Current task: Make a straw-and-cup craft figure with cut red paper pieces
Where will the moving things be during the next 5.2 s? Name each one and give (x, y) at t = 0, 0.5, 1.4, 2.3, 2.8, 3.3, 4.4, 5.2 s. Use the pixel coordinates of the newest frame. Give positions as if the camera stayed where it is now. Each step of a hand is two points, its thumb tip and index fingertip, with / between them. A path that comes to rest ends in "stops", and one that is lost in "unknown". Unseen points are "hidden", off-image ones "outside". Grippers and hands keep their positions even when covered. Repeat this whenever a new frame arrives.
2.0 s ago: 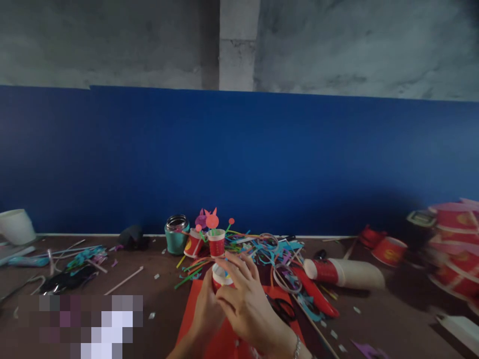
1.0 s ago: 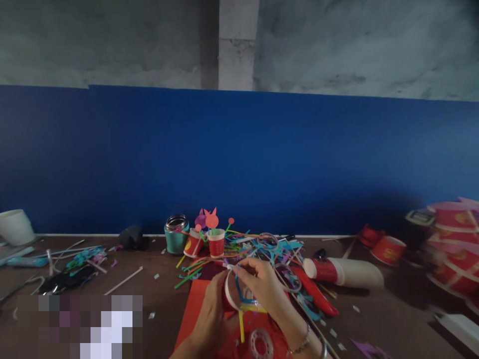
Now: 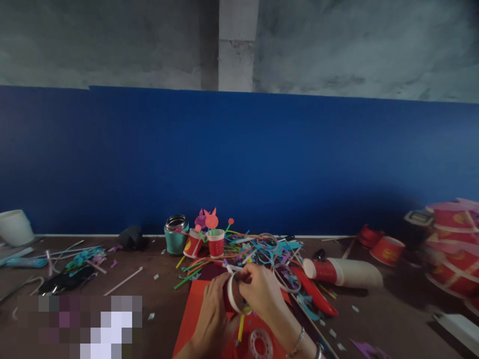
red paper cup with yellow and blue straws: (233, 294) (237, 296) (234, 292) (238, 289) (234, 284) (228, 283) (236, 292) (241, 292)
left hand: (236, 305)/(231, 276) (241, 310)/(234, 279) (239, 303)/(231, 276) (252, 309)/(240, 273) (237, 299)/(239, 279) (238, 290)/(237, 282) (246, 310)/(247, 292) (250, 309)/(247, 274)
right hand: (244, 282)/(239, 283) (248, 286)/(246, 280) (247, 281)/(243, 276) (244, 265)/(243, 268) (242, 261)/(244, 275) (248, 257)/(250, 269) (237, 276)/(234, 279) (242, 275)/(242, 285)

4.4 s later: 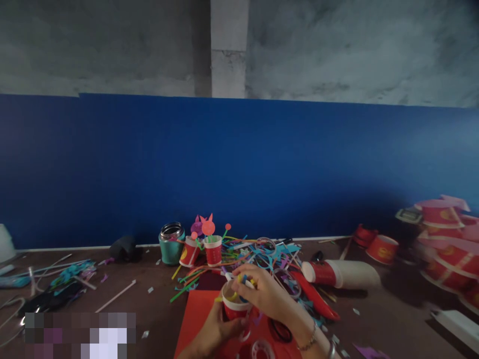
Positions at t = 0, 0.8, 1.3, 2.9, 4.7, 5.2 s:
red paper cup with yellow and blue straws: (236, 302) (241, 302) (241, 305) (240, 288) (244, 310) (242, 306)
left hand: (247, 321)/(247, 301) (251, 319)/(246, 282) (247, 319)/(240, 281) (228, 287)/(231, 281) unknown
right hand: (236, 285)/(233, 287) (241, 283)/(241, 293) (241, 287)/(239, 291) unknown

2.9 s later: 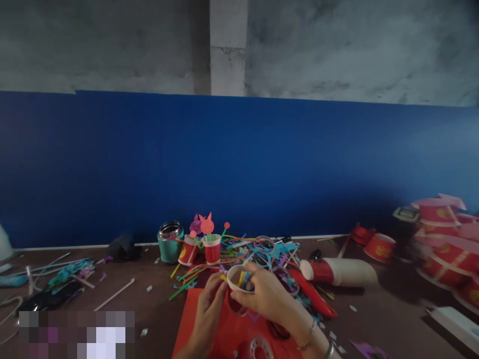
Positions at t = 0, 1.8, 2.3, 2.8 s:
red paper cup with yellow and blue straws: (239, 286) (242, 307) (240, 304) (223, 292)

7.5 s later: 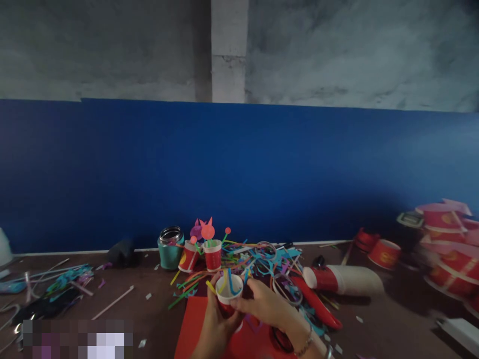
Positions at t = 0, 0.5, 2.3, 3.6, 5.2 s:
red paper cup with yellow and blue straws: (229, 296) (236, 289) (239, 310) (235, 308) (223, 292)
left hand: (242, 305)/(220, 272) (240, 303)/(220, 272) (254, 320)/(233, 278) (248, 316)/(224, 276) (237, 301)/(211, 270)
right hand: (234, 303)/(235, 292) (236, 292)/(236, 273) (234, 277)/(231, 280) (231, 277)/(227, 280) (240, 267)/(235, 263)

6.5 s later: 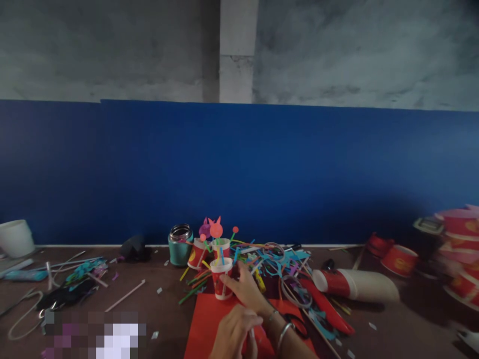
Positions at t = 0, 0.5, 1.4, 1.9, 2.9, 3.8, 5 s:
red paper cup with yellow and blue straws: (222, 278) (223, 278) (220, 279) (228, 278) (206, 277) stops
roll of clear tape: hidden hidden hidden hidden outside outside (262, 348)
red paper sheet: (210, 333) (210, 333) (210, 333) (210, 333) (210, 333) (210, 333) outside
white pen with purple cap: (255, 310) (255, 310) (255, 310) (255, 310) (255, 310) (244, 290) outside
left hand: (245, 330)/(262, 322) (244, 329)/(260, 324) (243, 328)/(259, 325) (238, 311)/(245, 302) (230, 304)/(236, 296) (242, 323)/(258, 313) (212, 354)/(227, 329)
right hand: (224, 275)/(227, 267) (223, 282)/(231, 268) (218, 285)/(228, 262) (228, 283)/(229, 267) (238, 277)/(235, 272) outside/(266, 339) outside/(251, 319)

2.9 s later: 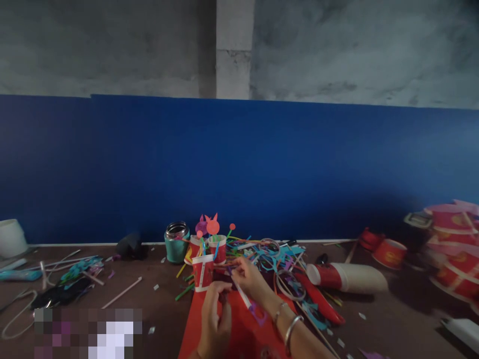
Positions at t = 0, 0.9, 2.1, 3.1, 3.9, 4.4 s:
roll of clear tape: (268, 354) (274, 354) (256, 339) (269, 352) outside outside
red paper sheet: (241, 332) (241, 332) (236, 351) (231, 344) (214, 346) (214, 346)
white pen with purple cap: (245, 298) (238, 284) (182, 350) (172, 358) (272, 311) (286, 280)
left hand: (226, 298)/(232, 290) (238, 317)/(253, 306) (208, 346)/(223, 322) (215, 346)/(226, 326) (255, 345)/(253, 301) outside/(260, 329)
right hand: (234, 272)/(231, 268) (275, 356)/(261, 331) (263, 349)/(246, 312) outside/(253, 318) (267, 317)/(256, 310) (284, 293)/(276, 283)

